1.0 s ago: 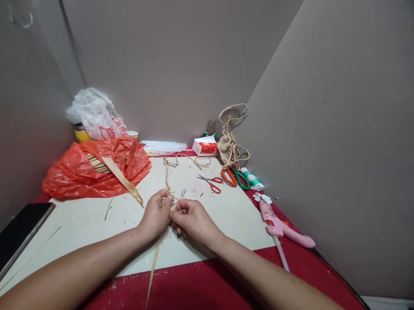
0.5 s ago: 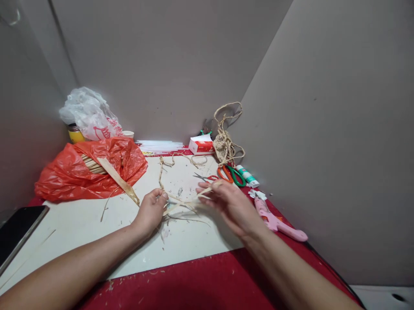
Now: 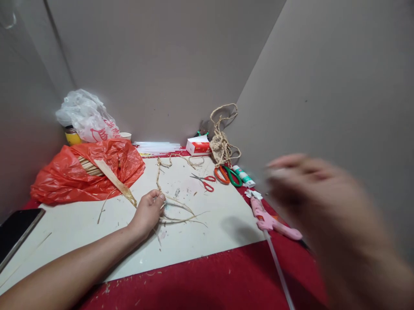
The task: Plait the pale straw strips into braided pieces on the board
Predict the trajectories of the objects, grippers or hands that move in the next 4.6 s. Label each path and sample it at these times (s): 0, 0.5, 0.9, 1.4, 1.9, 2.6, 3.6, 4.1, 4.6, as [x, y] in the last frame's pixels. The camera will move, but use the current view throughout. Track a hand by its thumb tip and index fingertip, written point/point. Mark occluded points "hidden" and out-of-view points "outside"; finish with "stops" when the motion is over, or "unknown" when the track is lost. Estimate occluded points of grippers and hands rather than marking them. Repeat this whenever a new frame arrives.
thin pale straw strip: [196, 203] [190, 217] [129, 188] stops
left hand: [166, 194]/[163, 201] [168, 198]/[165, 203] [168, 198]/[165, 202] [169, 196]/[167, 202] [170, 196]/[169, 202] [170, 196]/[167, 205] [167, 202]/[164, 213] [163, 236]/[166, 238] [173, 200]/[171, 204]
right hand: [227, 192]/[224, 192] [172, 198]/[174, 205] [143, 166]/[142, 173] [180, 198]/[186, 204] [181, 197]/[186, 205] [167, 195]/[169, 204] [170, 203]/[171, 210] [166, 202]/[167, 208] [169, 199]/[172, 206]

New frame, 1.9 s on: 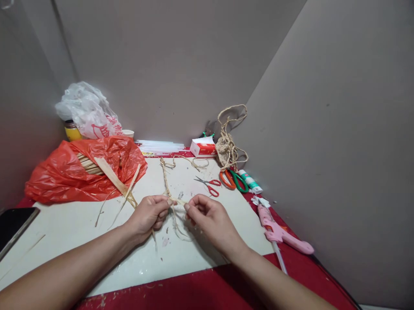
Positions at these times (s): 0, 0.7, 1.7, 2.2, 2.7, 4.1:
left hand: [174, 201]/[173, 208] [175, 201]/[171, 210] [171, 207]/[167, 219] [165, 245]/[168, 247] [178, 206]/[176, 209] [173, 214]/[171, 213]
right hand: [187, 204]/[192, 212] [171, 199]/[173, 209] [173, 208]/[175, 217] [170, 207]/[171, 214] [174, 205]/[177, 212] [171, 207]/[177, 215]

